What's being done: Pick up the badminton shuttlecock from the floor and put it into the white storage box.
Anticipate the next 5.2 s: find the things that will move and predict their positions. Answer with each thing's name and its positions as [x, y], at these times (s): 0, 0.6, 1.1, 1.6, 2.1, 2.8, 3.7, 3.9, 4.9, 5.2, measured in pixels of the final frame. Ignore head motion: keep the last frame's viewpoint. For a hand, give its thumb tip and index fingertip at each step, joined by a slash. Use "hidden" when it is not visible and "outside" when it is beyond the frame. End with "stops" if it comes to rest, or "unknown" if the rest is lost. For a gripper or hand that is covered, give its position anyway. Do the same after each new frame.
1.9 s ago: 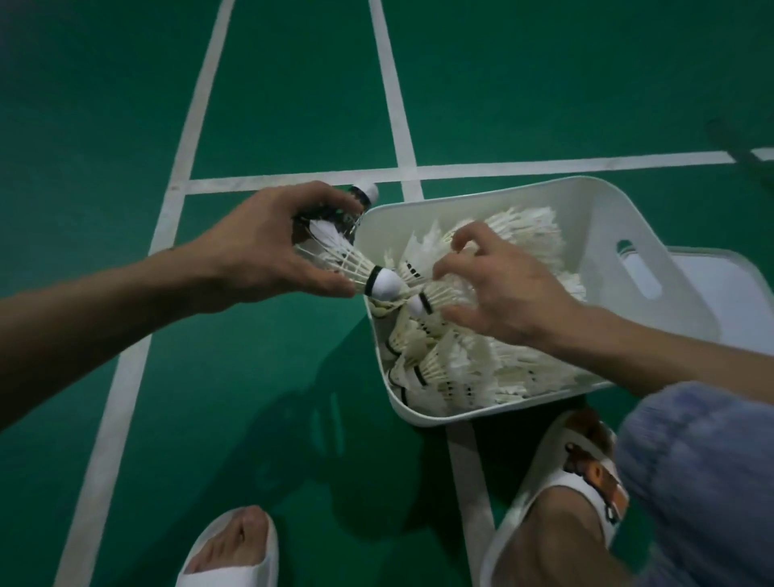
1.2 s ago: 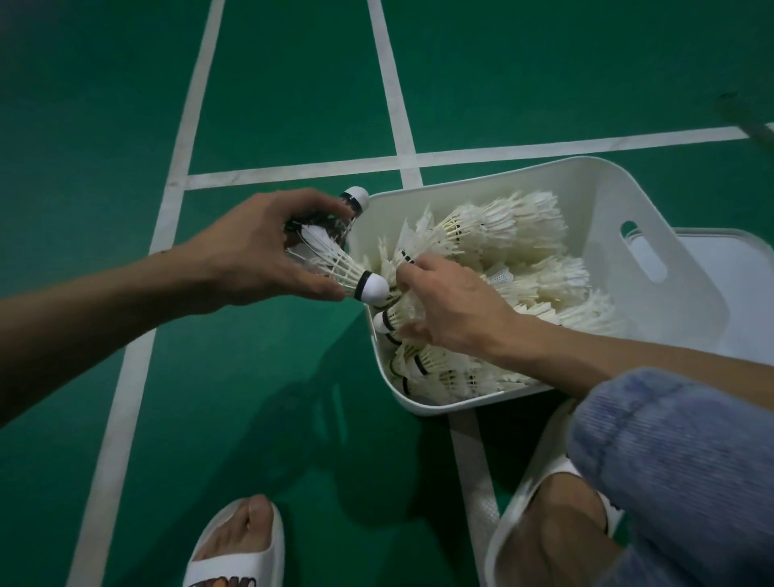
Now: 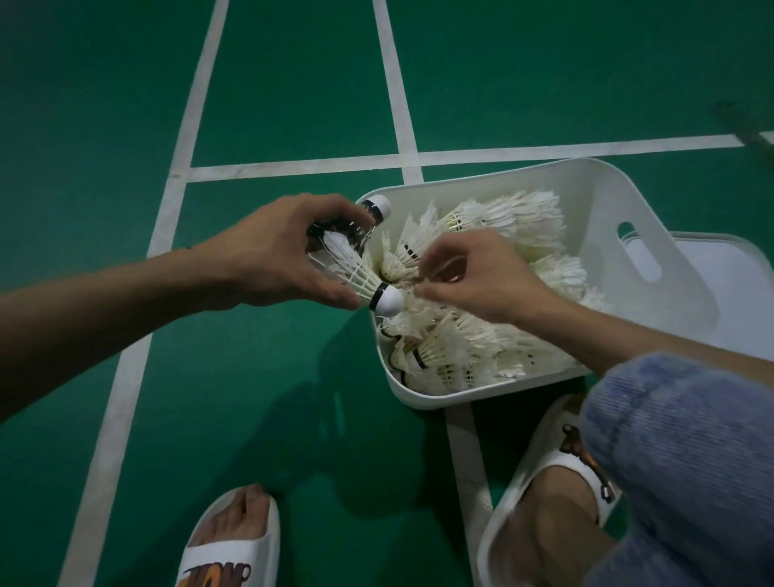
white feather shuttlecock: [356, 275] [415, 286] [466, 275] [443, 284] [443, 284] [425, 304] [436, 306] [436, 306] hidden hidden
black feather shuttlecock: [353, 225] [397, 226] [389, 230] [390, 233] [390, 236] [392, 238] [463, 258] [495, 258] [452, 293] [457, 296]
left hand: [366, 307]/[382, 223] [431, 284]/[433, 223] [399, 267]/[417, 224] [402, 270]/[420, 230] [402, 274]/[420, 232] [405, 275]/[421, 233] [499, 275]/[459, 236] [476, 279]/[448, 239] [453, 327]/[450, 260] [459, 320]/[459, 259]
right hand: [413, 295]/[418, 272] [431, 318]/[416, 244] [458, 300]/[449, 252] [450, 300]/[462, 293] [461, 285]/[479, 287] [423, 326]/[406, 277] [453, 307]/[443, 223] [470, 289]/[473, 220] [443, 322]/[443, 270] [450, 332]/[446, 275]

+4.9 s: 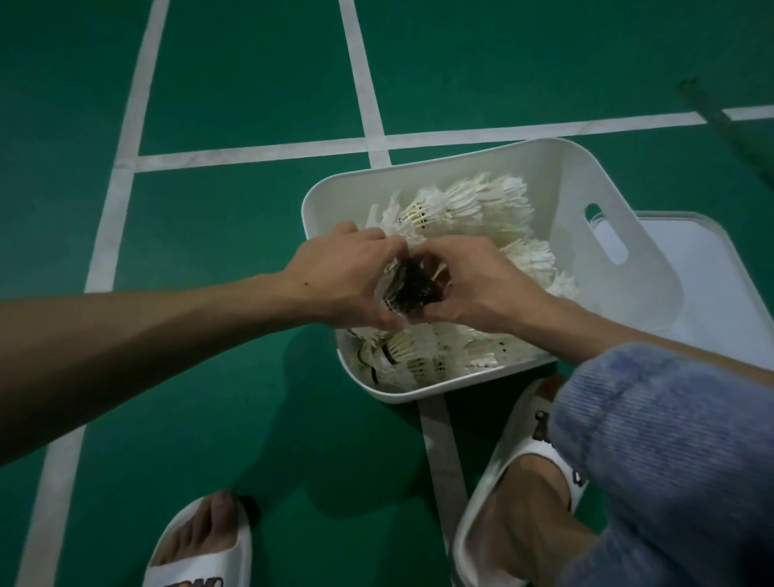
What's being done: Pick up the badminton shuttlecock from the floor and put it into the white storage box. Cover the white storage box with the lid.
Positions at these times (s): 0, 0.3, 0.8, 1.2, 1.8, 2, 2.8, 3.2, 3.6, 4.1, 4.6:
white plastic lid: [708, 278] [708, 278] [708, 278] [708, 278] [708, 278] [771, 302] outside outside [691, 92] [556, 189] [518, 226]
left hand: [416, 321]/[412, 249] [422, 313]/[421, 248] [490, 267]/[495, 193] [653, 224]/[657, 165] [678, 273]/[702, 236] [671, 284]/[694, 238] outside outside/[717, 8] [535, 101]/[389, 104] [436, 235]/[336, 200] [432, 269]/[338, 207]
right hand: [405, 316]/[404, 261] [413, 326]/[409, 265] [513, 264]/[523, 209] [674, 246]/[699, 218] [759, 360]/outside [718, 388]/outside outside outside [708, 135]/[718, 158] [604, 262]/[632, 236] [568, 221]/[633, 160]

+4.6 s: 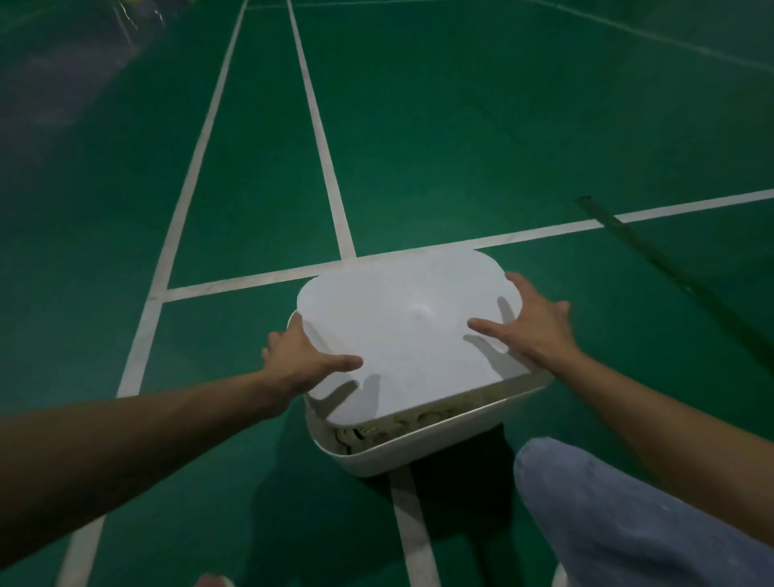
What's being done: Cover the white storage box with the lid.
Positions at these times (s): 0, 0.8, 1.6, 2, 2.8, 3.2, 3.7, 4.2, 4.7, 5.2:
white plastic lid: [414, 330] [387, 320] [353, 319] [357, 325] [360, 324] [364, 324] [363, 320] [361, 325] [352, 330] [351, 332]
white storage box: [423, 418] [411, 408] [367, 403] [370, 415] [373, 423] stops
left hand: [370, 361]/[315, 322] [329, 352]/[296, 309] [299, 355]/[260, 298] [290, 357]/[261, 316] [292, 310]/[267, 277] [298, 307]/[273, 274] [317, 312]/[297, 266] [334, 336]/[321, 282] [353, 420]/[355, 323] [349, 417]/[353, 324]
right hand: [467, 319]/[508, 275] [430, 326]/[468, 266] [395, 333]/[431, 270] [406, 320]/[443, 268] [394, 286]/[411, 242] [396, 285]/[413, 246] [388, 291]/[410, 250] [388, 294]/[410, 253] [394, 397]/[384, 316] [400, 403]/[389, 319]

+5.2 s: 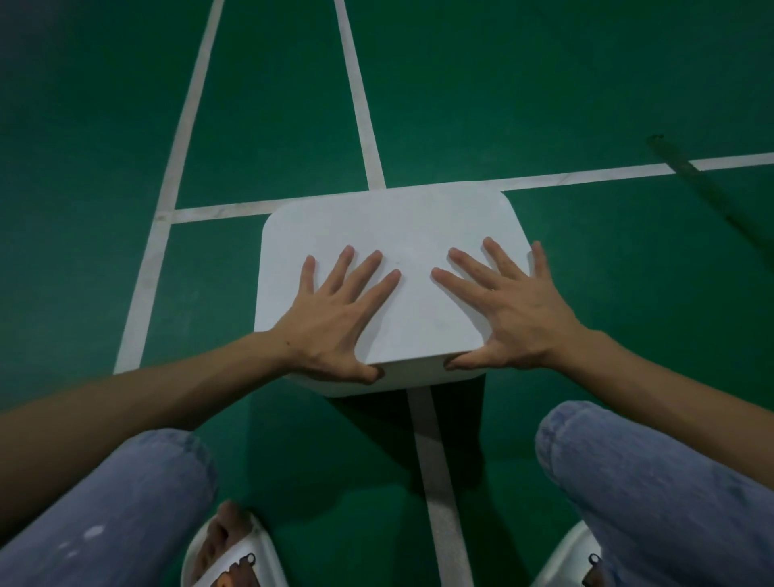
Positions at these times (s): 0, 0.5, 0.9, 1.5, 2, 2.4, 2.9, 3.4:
left hand: [385, 371]/[393, 264] [374, 321]/[355, 276] [320, 305]/[270, 271] [333, 303]/[282, 264] [333, 205]/[307, 197] [355, 201]/[334, 194] [371, 228]/[356, 185] [379, 284]/[360, 222]
right hand: [447, 361]/[437, 261] [442, 323]/[440, 270] [479, 283]/[511, 237] [476, 285]/[510, 242] [446, 206]/[480, 183] [440, 193]/[459, 180] [418, 218]/[436, 174] [410, 265]/[437, 198]

